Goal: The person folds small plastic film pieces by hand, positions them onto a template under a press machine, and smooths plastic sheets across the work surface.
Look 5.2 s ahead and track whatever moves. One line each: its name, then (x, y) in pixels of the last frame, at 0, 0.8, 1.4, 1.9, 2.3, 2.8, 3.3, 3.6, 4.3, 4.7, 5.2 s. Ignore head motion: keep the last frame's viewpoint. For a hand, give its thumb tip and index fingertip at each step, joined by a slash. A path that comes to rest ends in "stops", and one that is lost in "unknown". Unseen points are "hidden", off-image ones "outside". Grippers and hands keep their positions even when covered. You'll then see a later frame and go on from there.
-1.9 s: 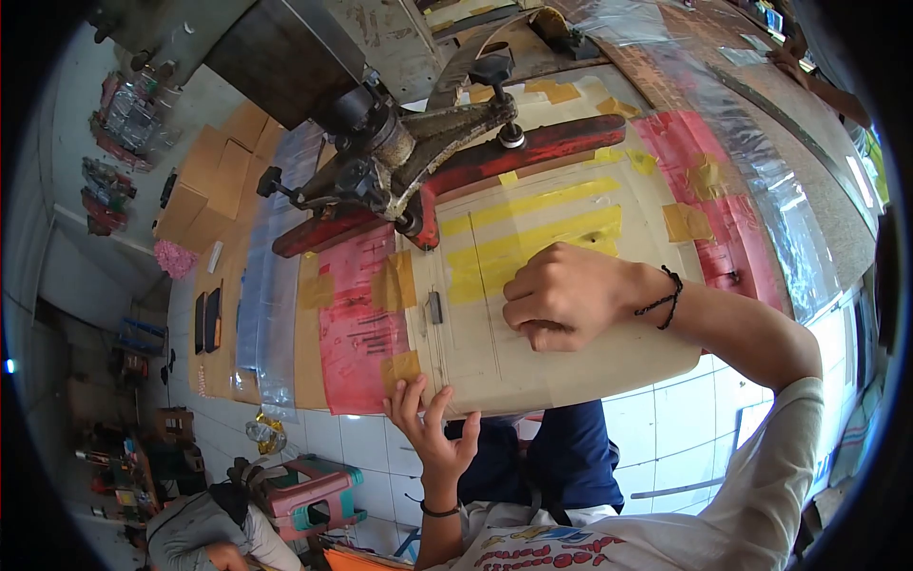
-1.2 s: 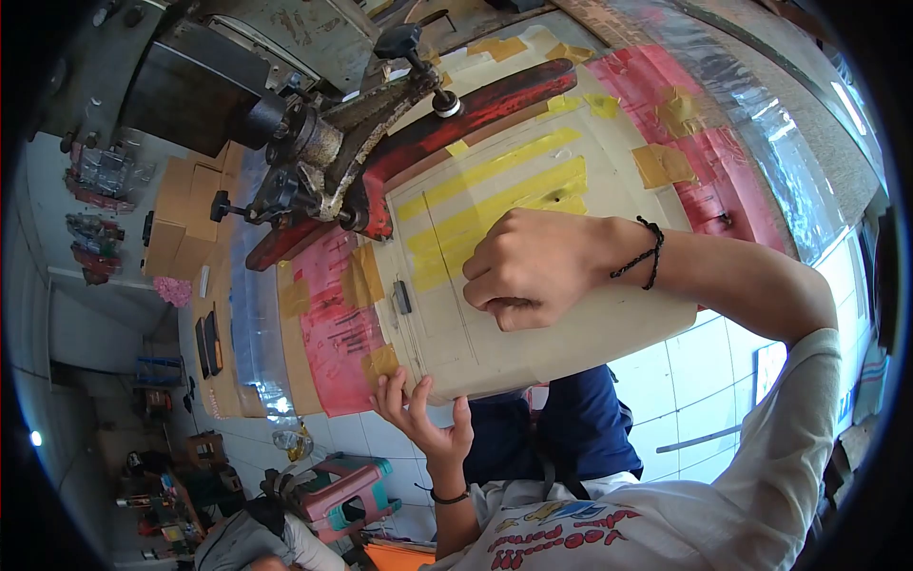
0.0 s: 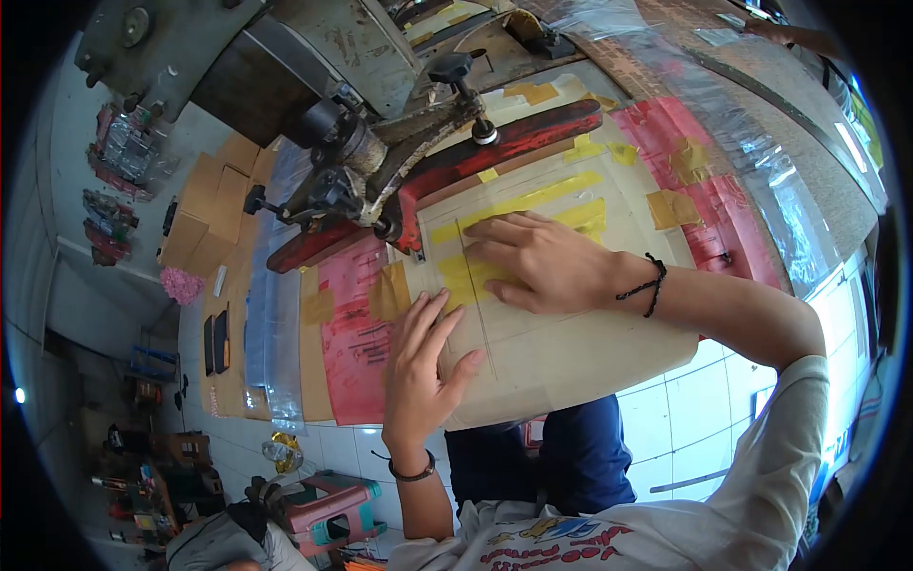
small clear plastic film piece: hidden hidden (503, 257) (478, 255) (483, 245) (476, 225) (508, 231) (488, 251) (489, 271) hidden hidden
left hand: (483, 351)/(460, 310) (493, 364)/(471, 335) (508, 334)/(470, 283) (484, 277)/(466, 254) (456, 256)/(419, 204) (442, 256)/(369, 192) (428, 250)/(348, 189) (416, 255)/(413, 221) (415, 282)/(403, 274) outside outside
right hand: (497, 287)/(474, 255) (503, 264)/(500, 223) (514, 268)/(516, 246) (490, 257)/(491, 226) (486, 248)/(471, 209) (491, 225)/(482, 188) (487, 237)/(464, 198) (498, 233)/(476, 219) (498, 261)/(487, 254) (510, 288)/(497, 283) (506, 290)/(498, 286)

